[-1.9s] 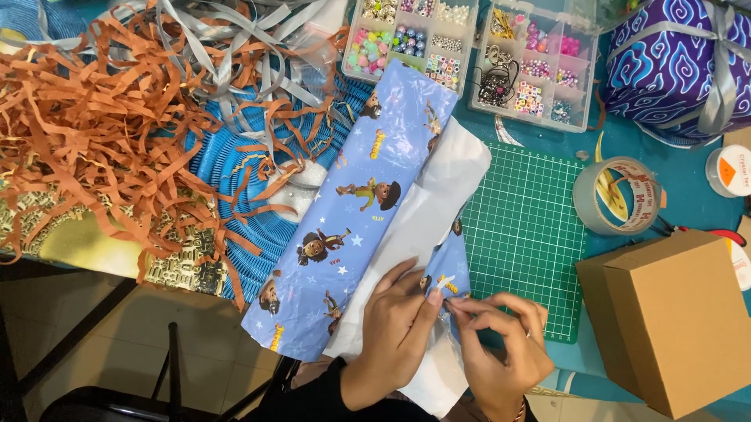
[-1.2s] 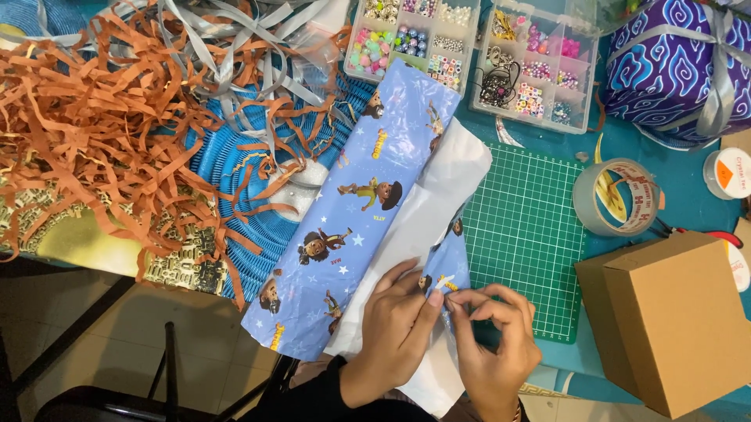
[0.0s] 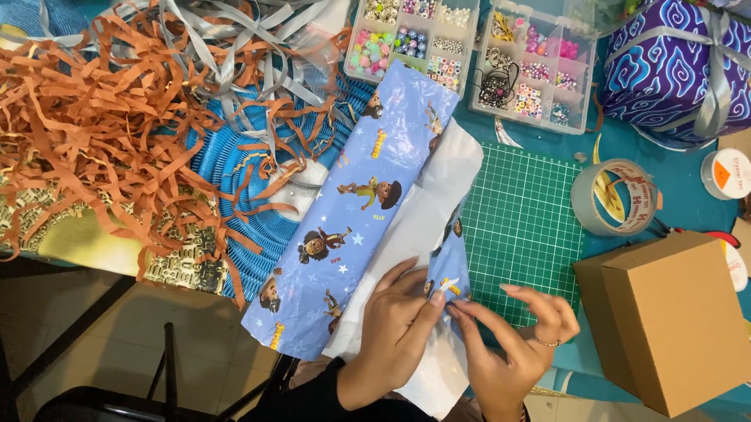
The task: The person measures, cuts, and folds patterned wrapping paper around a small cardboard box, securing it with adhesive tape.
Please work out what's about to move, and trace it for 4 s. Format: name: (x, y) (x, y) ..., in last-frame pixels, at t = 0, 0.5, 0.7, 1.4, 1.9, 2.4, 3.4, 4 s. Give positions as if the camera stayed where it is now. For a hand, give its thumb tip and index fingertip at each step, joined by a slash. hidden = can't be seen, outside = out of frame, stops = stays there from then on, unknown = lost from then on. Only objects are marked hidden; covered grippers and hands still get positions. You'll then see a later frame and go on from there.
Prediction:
left hand: (440, 292)/(452, 314) (439, 292)/(425, 331) (440, 293)/(430, 328) (440, 297)/(434, 332) (441, 295)/(441, 322) (443, 295)/(437, 326) (445, 299)/(437, 331) (443, 298)/(446, 323)

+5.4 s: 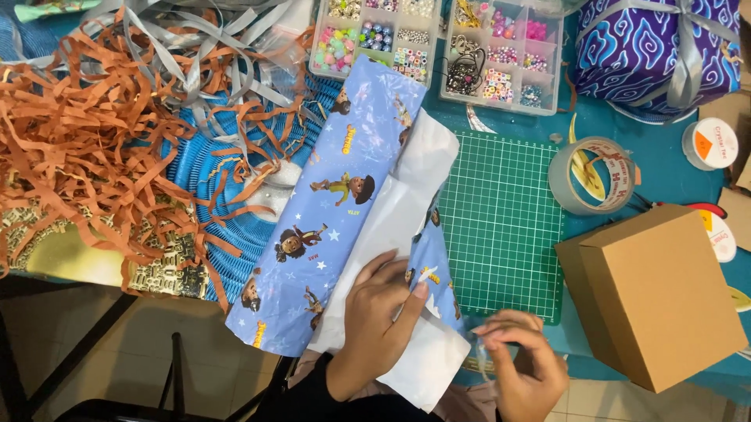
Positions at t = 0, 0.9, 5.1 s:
blue cartoon wrapping paper sheet: (352, 227) (453, 298) (357, 247)
left hand: (426, 288)/(422, 306) (474, 358)/(478, 318) (148, 259)/(158, 282)
right hand: (488, 332)/(489, 334) (594, 421)/(580, 395) unknown

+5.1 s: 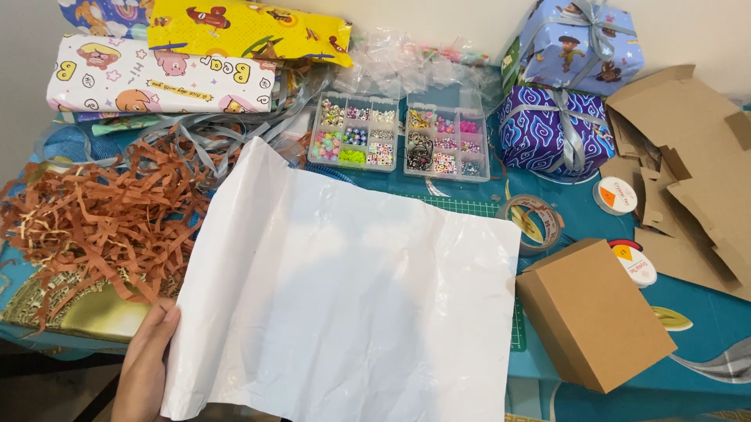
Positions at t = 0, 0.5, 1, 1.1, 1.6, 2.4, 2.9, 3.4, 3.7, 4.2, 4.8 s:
blue cartoon wrapping paper sheet: (346, 293) (344, 299) (448, 297) (444, 301) (441, 318) (427, 308) (428, 307) (426, 307) (425, 305) (479, 297) (472, 304)
small brown cardboard box: (594, 313) (586, 313) (666, 366) (559, 344) (451, 295) (447, 306) (448, 304) (448, 302) (445, 299) (442, 300) hidden
left hand: (175, 306)/(180, 327) (175, 311)/(191, 318) (301, 331)/(323, 321) (313, 340)/(327, 339) (273, 351)/(278, 364) (249, 357)/(249, 370) (241, 363)/(241, 375) (245, 358)/(246, 372) (243, 363)/(244, 378) (392, 362)/(393, 367) (489, 347)/(473, 368)

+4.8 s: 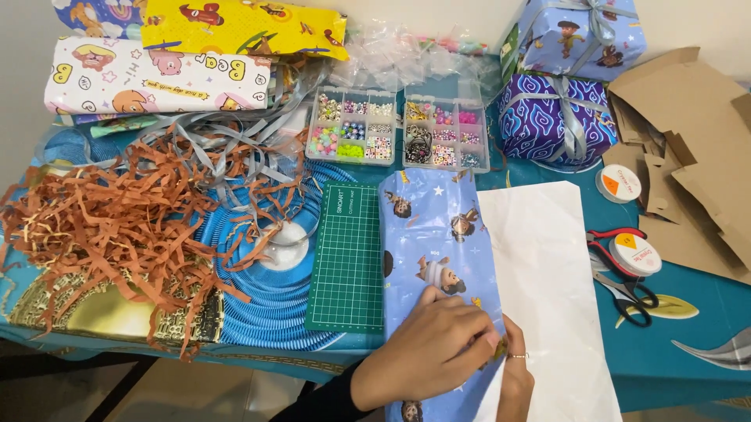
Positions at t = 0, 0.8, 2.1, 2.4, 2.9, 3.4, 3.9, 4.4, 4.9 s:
left hand: (492, 336)/(477, 357) (500, 362)/(502, 295) (481, 248)/(480, 256) (485, 217)/(468, 215) (483, 198)/(481, 201) (387, 136)/(405, 163) (376, 132)/(395, 148) (465, 291)/(483, 271) (463, 295)/(474, 277)
right hand: (487, 348)/(489, 322) (537, 353)/(518, 327) (452, 333)/(478, 279) (451, 334)/(476, 280) (453, 334)/(477, 283) (452, 335)/(475, 283) (449, 337)/(473, 283) (453, 338)/(489, 307) (530, 350)/(528, 318)

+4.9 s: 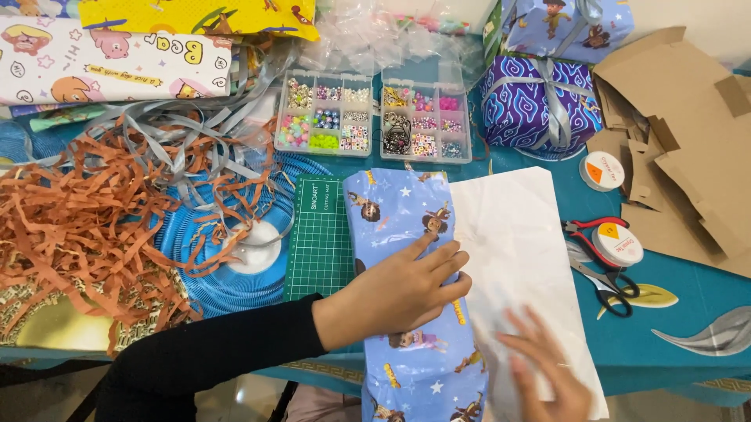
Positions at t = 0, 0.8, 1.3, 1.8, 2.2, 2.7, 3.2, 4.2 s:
blue cartoon wrapping paper sheet: (455, 291) (448, 279) (418, 282) (415, 290) (408, 291) (393, 292) (390, 302) (410, 301)
left hand: (445, 298)/(456, 280) (448, 303)/(460, 281) (445, 299)/(462, 271) (442, 296)/(449, 284) (408, 290)/(428, 266) (387, 291)/(403, 249) (371, 304)/(382, 223) (392, 306)/(412, 302)
right hand: (514, 353)/(512, 320) (530, 227)/(583, 256) (452, 234)/(502, 264) (448, 235)/(494, 261) (432, 234)/(471, 260) (403, 251)/(411, 274) (439, 257)/(414, 255) (475, 324)/(462, 270)

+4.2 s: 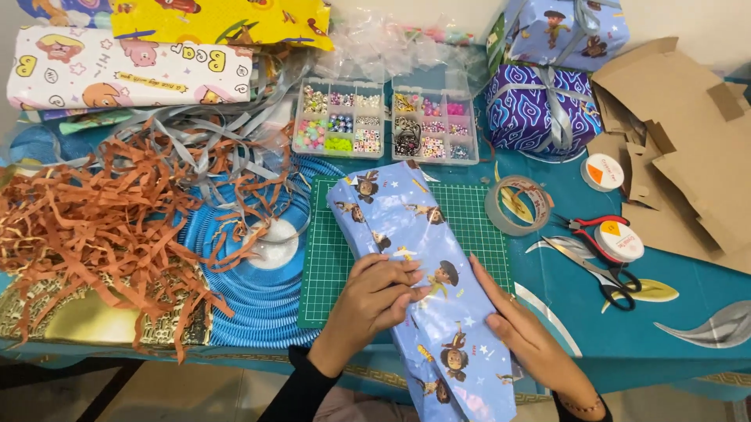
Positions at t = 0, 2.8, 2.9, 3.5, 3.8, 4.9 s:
blue cartoon wrapping paper sheet: (425, 291) (438, 302) (439, 302) (434, 299) (435, 294) (467, 275)
roll of clear adhesive tape: (519, 205) (519, 205) (519, 205) (519, 205) (519, 205) (545, 148)
black-handled scissors: (606, 278) (606, 278) (606, 278) (606, 284) (598, 296) (604, 115)
left hand: (409, 294)/(427, 291) (410, 292)/(429, 294) (413, 295)/(429, 295) (415, 305)/(421, 308) (418, 318)/(421, 309) (443, 317)/(467, 285)

